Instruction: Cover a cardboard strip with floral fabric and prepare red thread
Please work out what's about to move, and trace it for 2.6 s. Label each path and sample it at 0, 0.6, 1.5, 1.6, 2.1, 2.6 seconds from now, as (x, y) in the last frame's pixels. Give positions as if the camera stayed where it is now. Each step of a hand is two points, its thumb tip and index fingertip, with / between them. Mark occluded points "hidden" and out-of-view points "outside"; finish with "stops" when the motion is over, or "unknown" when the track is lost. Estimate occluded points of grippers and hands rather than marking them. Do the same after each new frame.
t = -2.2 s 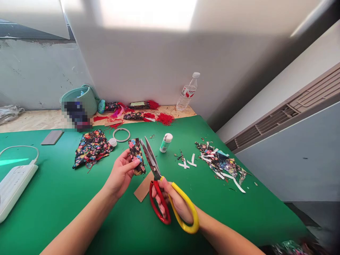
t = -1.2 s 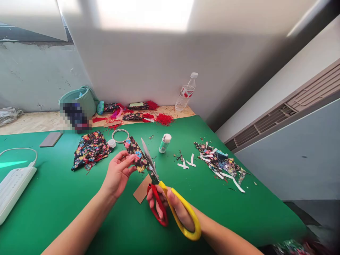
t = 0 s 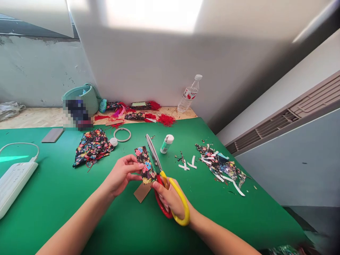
cardboard strip covered with floral fabric: (145, 164) (150, 174) stops
left hand: (146, 164)/(137, 165) (112, 131)/(108, 129) (71, 99)/(65, 101) (70, 100)/(64, 101) (78, 107)/(62, 99) (75, 107)/(62, 99)

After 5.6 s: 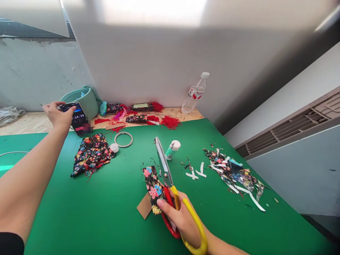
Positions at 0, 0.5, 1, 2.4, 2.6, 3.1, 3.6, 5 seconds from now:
cardboard strip covered with floral fabric: (154, 189) (154, 189) (154, 190) (153, 191) (154, 191) (153, 191) (153, 191) (148, 165)
right hand: (156, 197)/(160, 205) (156, 197)/(160, 203) (156, 197)/(160, 203) (156, 198)/(157, 199) (156, 198)/(159, 200) (156, 198)/(158, 201) (155, 199)/(157, 202) (169, 203)/(160, 200)

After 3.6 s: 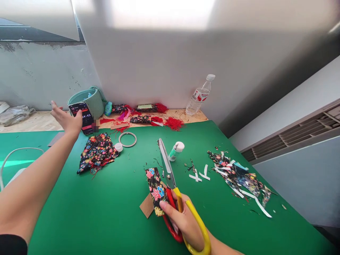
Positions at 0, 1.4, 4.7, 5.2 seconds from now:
cardboard strip covered with floral fabric: (156, 191) (152, 165) (157, 172) (145, 169)
left hand: (81, 114)/(54, 102) (151, 164)/(148, 159) (157, 171)/(149, 153) (147, 164)/(153, 156)
right hand: (158, 198)/(160, 202) (172, 203)/(162, 200) (168, 194)/(166, 212) (171, 194)/(169, 209)

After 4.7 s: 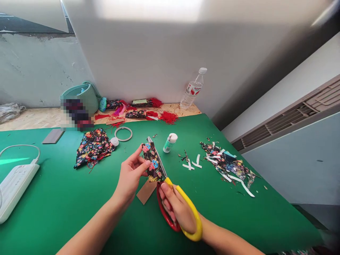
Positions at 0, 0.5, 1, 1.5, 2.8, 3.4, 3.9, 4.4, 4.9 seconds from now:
cardboard strip covered with floral fabric: (152, 161) (140, 160) (140, 157) (141, 153) (143, 153) (141, 151) (134, 146) (137, 149) (141, 150)
left hand: (152, 160)/(144, 145) (142, 155)/(148, 147) (140, 155)/(144, 144) (149, 156)/(143, 152) (151, 156)/(147, 153) (142, 153)/(143, 144) (135, 151)/(138, 140) (138, 152)/(138, 147) (146, 155)/(140, 149)
right hand: (162, 181)/(161, 198) (165, 180)/(164, 194) (161, 186)/(163, 198) (162, 186)/(163, 198) (164, 190)/(162, 197) (164, 191)/(162, 198) (163, 190)/(163, 198) (162, 190)/(162, 199) (165, 192)/(163, 199)

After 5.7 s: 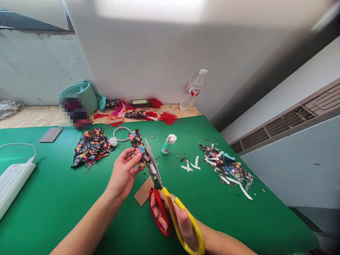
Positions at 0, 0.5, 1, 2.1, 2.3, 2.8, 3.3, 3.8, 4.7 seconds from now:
scissors with red and yellow handles: (161, 189) (161, 189) (159, 190) (158, 186) (159, 187) (160, 188) (163, 183) (167, 184) (164, 186)
left hand: (143, 154)/(136, 150) (143, 154)/(135, 152) (142, 154)/(132, 154) (142, 152)/(134, 151) (141, 153)/(134, 151) (141, 153)/(134, 152) (134, 148)/(129, 148) (137, 153)/(140, 149) (143, 152)/(140, 154)
right hand: (187, 212)/(153, 206) (181, 217)/(153, 206) (172, 235)/(155, 210) (177, 216)/(153, 204) (177, 218)/(153, 205) (170, 214)/(155, 205) (162, 200)/(158, 195) (165, 188)/(158, 196) (164, 194)/(157, 200)

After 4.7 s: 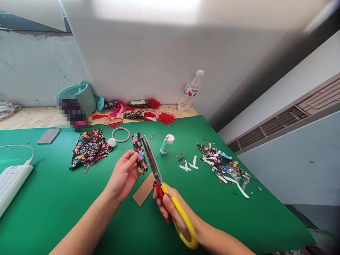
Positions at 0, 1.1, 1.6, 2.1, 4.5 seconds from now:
cardboard strip covered with floral fabric: (140, 153) (146, 160) (148, 161) (148, 161) (137, 154)
left hand: (141, 153)/(138, 154) (148, 161)/(141, 166) (149, 162)/(142, 168) (149, 161)/(143, 166) (140, 161)/(142, 145)

